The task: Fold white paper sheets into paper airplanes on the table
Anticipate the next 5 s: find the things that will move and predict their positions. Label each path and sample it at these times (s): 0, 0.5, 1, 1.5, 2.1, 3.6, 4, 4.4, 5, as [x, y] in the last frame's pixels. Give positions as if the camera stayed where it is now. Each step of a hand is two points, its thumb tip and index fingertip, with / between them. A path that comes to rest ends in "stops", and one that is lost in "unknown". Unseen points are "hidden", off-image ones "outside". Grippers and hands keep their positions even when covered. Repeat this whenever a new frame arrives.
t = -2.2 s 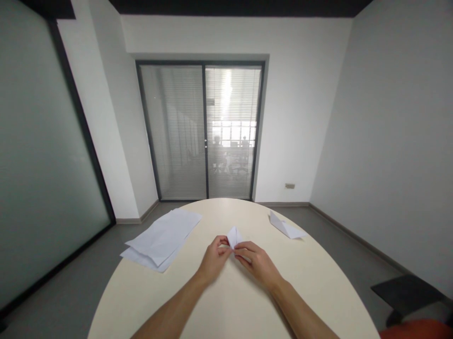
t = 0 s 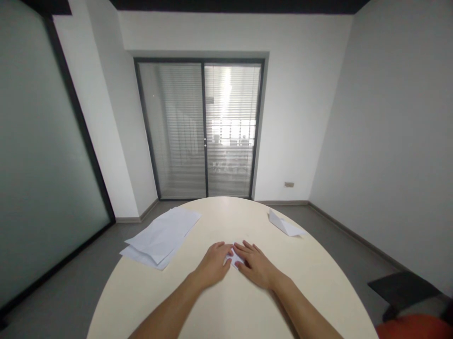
left hand: [229, 260]/[237, 252] [229, 261]/[237, 253] [230, 261]/[238, 249] [234, 262]/[238, 251] [237, 271]/[237, 260] [240, 276]/[237, 250] [238, 272]/[237, 253] [235, 258]/[236, 249] [232, 251]/[238, 251]
right hand: [238, 264]/[231, 248] [239, 270]/[233, 247] [238, 270]/[235, 248] [244, 261]/[240, 245] [246, 265]/[236, 252] [248, 273]/[245, 272] [243, 270]/[238, 254] [241, 260]/[235, 248] [245, 254]/[235, 247]

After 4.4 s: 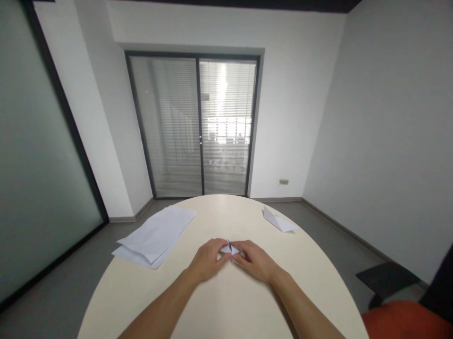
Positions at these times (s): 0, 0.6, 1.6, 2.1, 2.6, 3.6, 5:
folded white paper boat: [230, 250] [233, 247] [233, 244] [229, 246] [227, 248] [225, 234] [232, 244]
left hand: [229, 255]/[230, 246] [226, 248]/[232, 247] [224, 243]/[228, 237] [223, 240]/[227, 240] [219, 236]/[219, 237] [206, 228]/[206, 229] [217, 238]/[217, 237]
right hand: [234, 256]/[228, 245] [238, 250]/[229, 244] [242, 246]/[235, 232] [240, 245]/[232, 236] [241, 243]/[237, 241] [248, 234]/[248, 234] [233, 258]/[236, 229]

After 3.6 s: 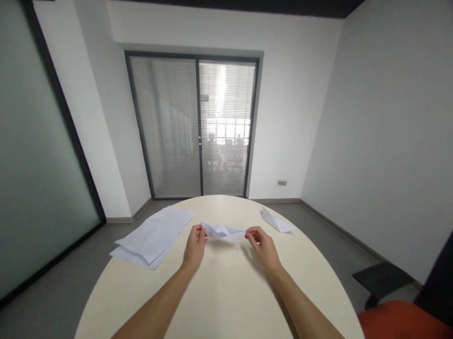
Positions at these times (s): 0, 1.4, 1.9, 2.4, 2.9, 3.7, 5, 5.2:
folded white paper boat: [224, 234] [231, 243] [230, 243] [230, 247] [226, 252] [230, 248] stops
left hand: [205, 228]/[205, 229] [216, 238]/[216, 237] [218, 240]/[212, 225] [227, 245]/[230, 244] [221, 246]/[225, 245] [228, 262]/[229, 243] [224, 252]/[229, 247] [224, 252]/[228, 248]
right hand: [247, 233]/[247, 234] [231, 258]/[235, 229] [235, 248]/[235, 242] [234, 246]/[231, 246] [233, 253]/[223, 247] [234, 258]/[237, 242] [233, 257]/[225, 246] [231, 261]/[230, 244]

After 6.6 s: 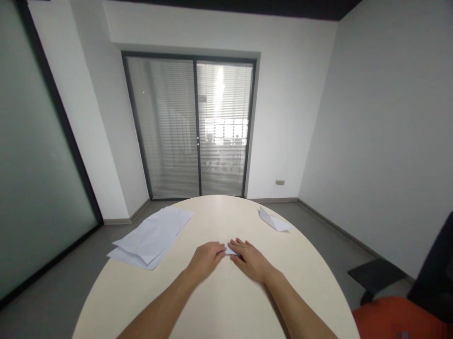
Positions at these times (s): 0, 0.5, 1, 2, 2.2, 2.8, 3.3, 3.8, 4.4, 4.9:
folded white paper boat: [228, 249] [228, 248] [229, 246] [229, 247] [229, 246] [230, 245] [228, 242] [229, 242] [231, 240] [256, 222]
left hand: [224, 253]/[228, 251] [223, 253]/[229, 250] [223, 254]/[228, 251] [219, 251]/[219, 239] [215, 248]/[215, 239] [224, 257]/[230, 247] [219, 250]/[217, 240] stops
right hand: [233, 257]/[227, 243] [237, 254]/[228, 245] [241, 248]/[233, 242] [239, 251]/[238, 239] [240, 251]/[239, 239] [238, 253]/[231, 247] [240, 251]/[237, 240] [242, 252]/[237, 241] [253, 247]/[243, 241] [272, 235]/[265, 227]

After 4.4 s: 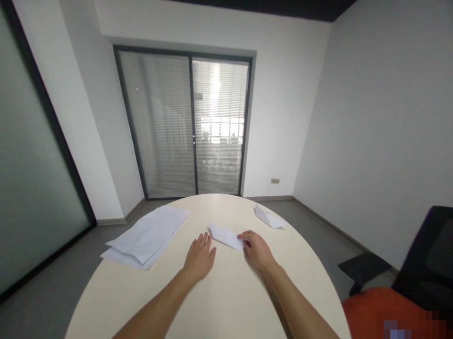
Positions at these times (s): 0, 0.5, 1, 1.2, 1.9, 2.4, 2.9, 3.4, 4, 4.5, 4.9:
folded white paper boat: [226, 237] [251, 219] [261, 218] stops
left hand: [214, 248]/[210, 237] [215, 249]/[211, 237] [215, 249]/[211, 237] [215, 249]/[211, 237] [215, 249]/[211, 237] [214, 249]/[210, 237] [214, 249]/[211, 237] [215, 249]/[211, 237] [214, 248]/[211, 237] [197, 237]/[193, 229] [186, 236]/[178, 230]
right hand: [248, 244]/[238, 238] [267, 232]/[259, 224] [274, 230]/[269, 223] [274, 231]/[269, 224] [274, 230]/[270, 226] [276, 228]/[272, 226] [276, 229]/[272, 227] [273, 228]/[271, 226] [232, 248]/[232, 233] unknown

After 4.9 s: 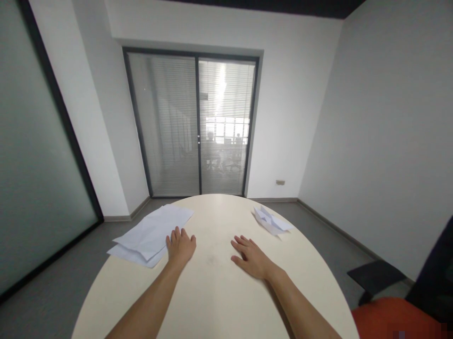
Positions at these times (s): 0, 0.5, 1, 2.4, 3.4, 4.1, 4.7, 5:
flat white paper sheet: [154, 232] [154, 232] [155, 230] [225, 244] [232, 261] [225, 255] [226, 254] [233, 261]
left hand: [191, 237]/[183, 230] [191, 235]/[181, 230] [178, 232]/[177, 228] [237, 272]/[237, 271] [226, 261]/[226, 243] [219, 253]/[216, 237] [213, 247]/[207, 234] [218, 255]/[222, 239]
right hand: [234, 259]/[232, 241] [234, 258]/[232, 241] [236, 258]/[233, 241] [243, 236]/[237, 233] [227, 254]/[226, 240] [232, 250]/[234, 236] [240, 247]/[245, 235] [226, 255]/[228, 238]

